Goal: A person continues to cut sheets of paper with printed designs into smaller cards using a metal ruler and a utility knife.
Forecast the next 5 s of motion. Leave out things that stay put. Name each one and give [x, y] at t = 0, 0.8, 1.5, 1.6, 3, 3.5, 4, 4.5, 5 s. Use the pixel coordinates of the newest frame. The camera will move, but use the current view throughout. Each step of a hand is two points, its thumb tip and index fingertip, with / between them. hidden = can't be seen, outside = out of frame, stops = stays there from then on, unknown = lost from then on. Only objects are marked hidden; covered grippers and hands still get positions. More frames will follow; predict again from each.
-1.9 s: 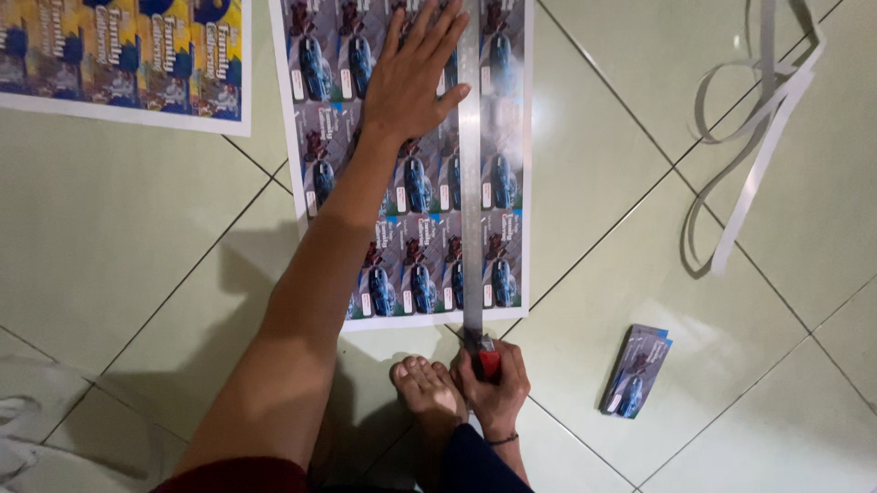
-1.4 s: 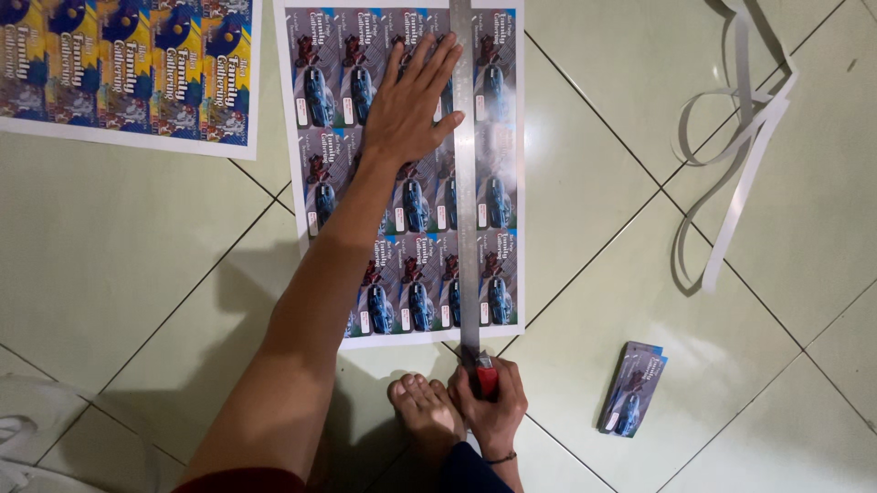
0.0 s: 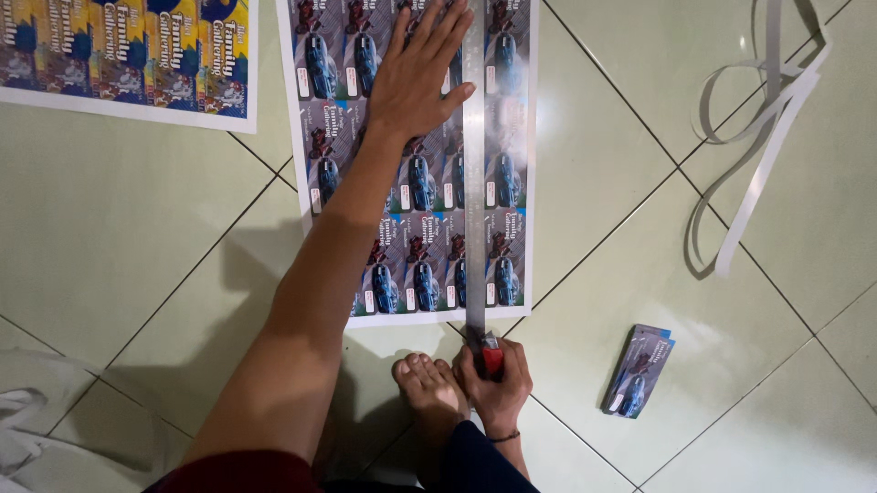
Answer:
long metal ruler: [474, 148] [476, 159] [475, 165] [475, 168] [478, 168] [479, 172] [480, 172] [479, 161] [479, 150]
red utility knife: [491, 359] [505, 313] [501, 152] [504, 142] [489, 30] [492, 85] [492, 86] [492, 171] [495, 195]
left hand: [475, 81]/[470, 14] [479, 80]/[473, 6] [486, 129]/[472, 9] [484, 131]/[472, 10] [461, 62]/outside [464, 83]/[475, 71] [464, 150]/[471, 108] [470, 148]/[480, 109] [476, 192]/[473, 137]
right hand: [470, 348]/[490, 343] [485, 321]/[494, 316] [481, 168]/[499, 168] [483, 158]/[501, 159] outside/[490, 47] [490, 62]/[487, 107] [494, 64]/[493, 103] [497, 139]/[482, 184] [500, 179]/[484, 230]

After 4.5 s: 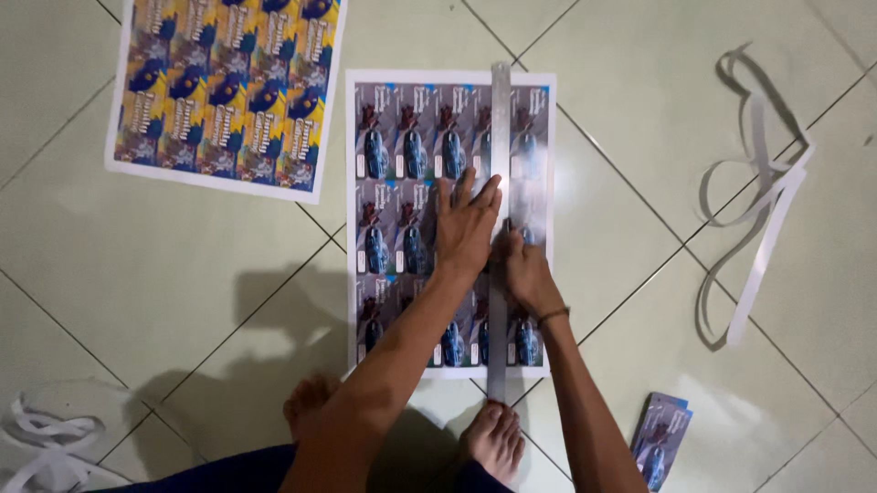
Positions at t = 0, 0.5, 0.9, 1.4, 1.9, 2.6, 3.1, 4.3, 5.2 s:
long metal ruler: [499, 233] [499, 224] [499, 224] [496, 222] [493, 218] [493, 218] [494, 217] [495, 252] [496, 243]
red utility knife: [510, 244] [512, 264] [511, 272] [506, 320] [504, 361] [503, 382] [501, 390] [515, 377] [504, 382]
printed sheet of grey cards with blue cars: [449, 227] [449, 227] [449, 227] [449, 227] [449, 227] [449, 227] [449, 227] [460, 231] [484, 234]
left hand: [491, 222]/[501, 190] [495, 260]/[494, 213] [486, 261]/[495, 217] [490, 320]/[494, 261] [490, 348]/[492, 303] [473, 345]/[494, 305] [490, 384]/[495, 304] [456, 297]/[449, 220] [504, 232]/[493, 179]
right hand: [514, 219]/[501, 254] [517, 250]/[502, 294] [512, 264]/[496, 292] [512, 316]/[500, 363] [508, 361]/[494, 397] [504, 381]/[494, 425] [505, 390]/[498, 436] [487, 379]/[513, 368] [473, 378]/[502, 378]

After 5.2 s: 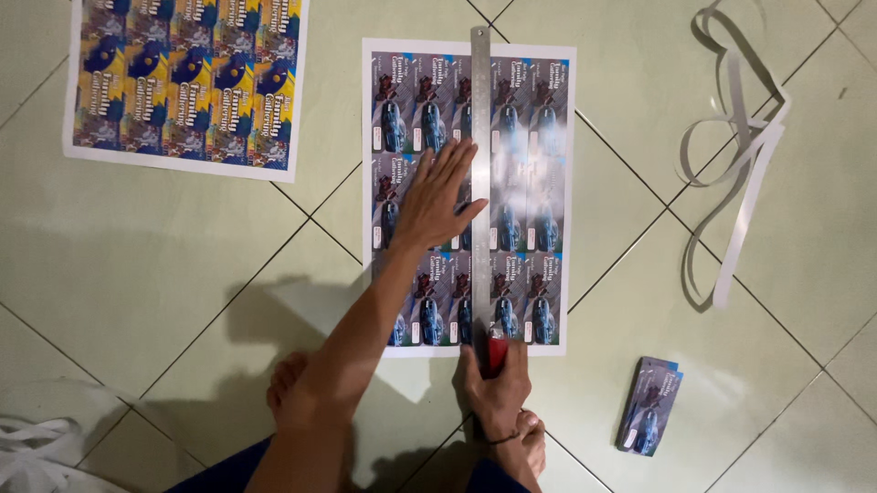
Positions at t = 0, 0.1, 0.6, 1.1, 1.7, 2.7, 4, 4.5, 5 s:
red utility knife: [496, 352] [491, 354] [492, 358] [494, 358] [493, 356] [484, 381] stops
right hand: [465, 351]/[494, 349] [465, 350]/[490, 347] [468, 353]/[493, 345] [468, 353]/[494, 346] [468, 354]/[494, 346] [465, 386]/[487, 374] stops

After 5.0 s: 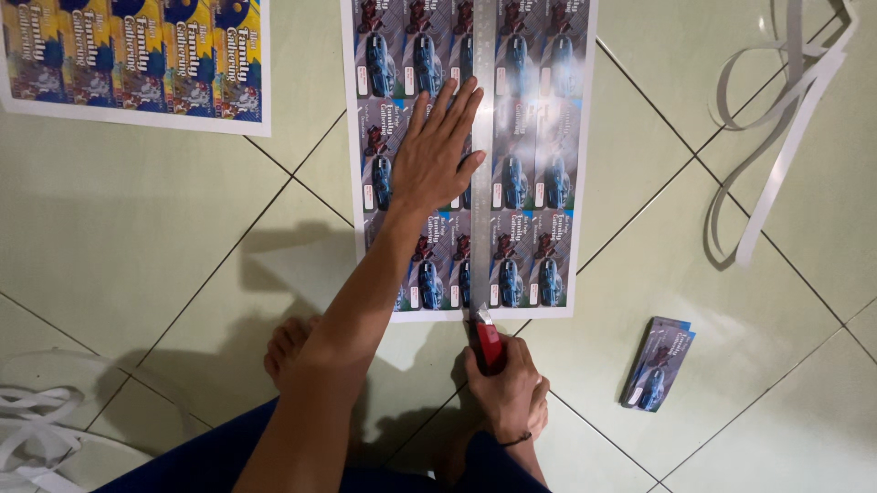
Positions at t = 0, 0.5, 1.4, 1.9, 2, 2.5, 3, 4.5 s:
red utility knife: [488, 341] [487, 337] [489, 339] [516, 300] [511, 298] [515, 296] [510, 232] outside
left hand: [486, 149]/[480, 90] [486, 150]/[480, 90] [486, 150]/[479, 90] [489, 151]/[481, 91] [490, 152]/[481, 91] [488, 149]/[483, 85] [490, 182]/[483, 75] [484, 152]/[482, 42]
right hand: [471, 351]/[493, 339] [471, 351]/[493, 338] [470, 352]/[493, 338] [488, 323]/[517, 320] [489, 323]/[511, 317] [490, 320]/[513, 316] [485, 246]/[507, 243] outside/[485, 42]

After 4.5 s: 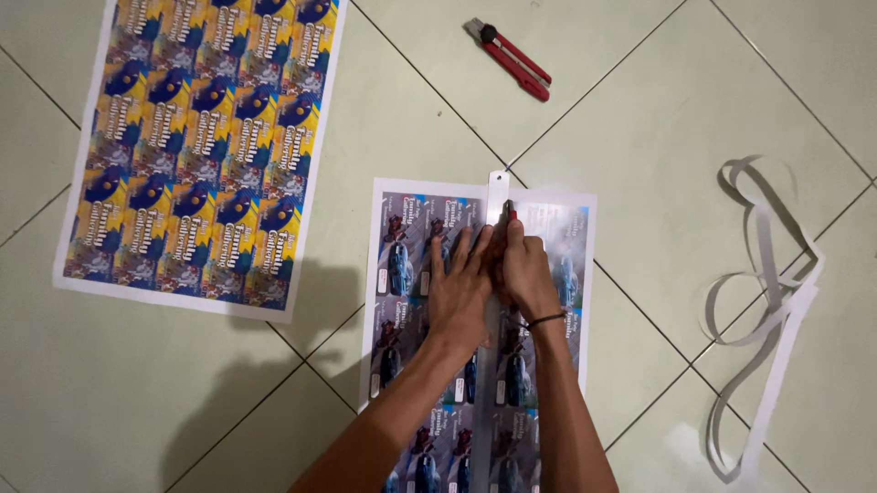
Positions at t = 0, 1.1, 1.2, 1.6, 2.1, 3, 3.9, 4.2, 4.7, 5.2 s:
red utility knife: [510, 225] [501, 328] [501, 335] [503, 333] [495, 387] [491, 449] outside outside outside outside
left hand: [487, 352]/[490, 254] [477, 336]/[490, 297] [484, 338]/[490, 295] [469, 351]/[488, 313] [485, 380]/[481, 345] [474, 432]/[480, 344] [476, 467]/[479, 393] [471, 486]/[477, 396] outside/[478, 395] outside/[478, 394]
right hand: [515, 225]/[493, 258] [500, 332]/[481, 365] [500, 341]/[482, 379] [503, 340]/[486, 377] [502, 396]/[482, 444] [493, 456]/outside outside outside outside outside

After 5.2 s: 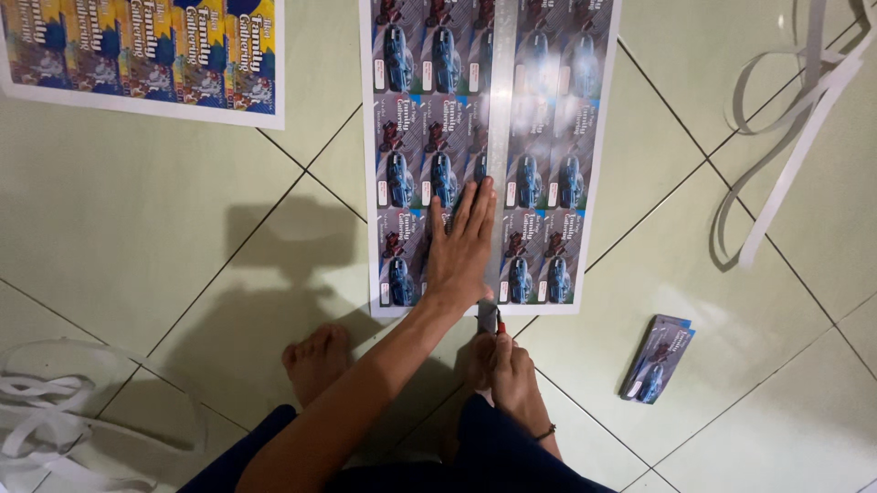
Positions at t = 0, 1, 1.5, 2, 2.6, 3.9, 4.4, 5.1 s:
long metal ruler: [499, 137] [494, 164] [510, 170] [515, 163] [508, 166] [504, 163] stops
red utility knife: [500, 331] [510, 287] [537, 283] [528, 288] [515, 296] [514, 311] [514, 312] [502, 333]
printed sheet of grey cards with blue cars: [484, 151] [484, 153] [510, 145] [531, 140] stops
left hand: [493, 299]/[495, 192] [442, 223]/[421, 133] [468, 214]/[447, 126] [504, 149]/[499, 94] [512, 88]/[510, 21] stops
right hand: [497, 354]/[497, 338] [478, 305]/[509, 305] [514, 289]/[530, 290] [499, 290]/[532, 270] [486, 300]/[530, 281] [490, 314]/[513, 304] [489, 315]/[513, 305] [486, 353]/[508, 325]

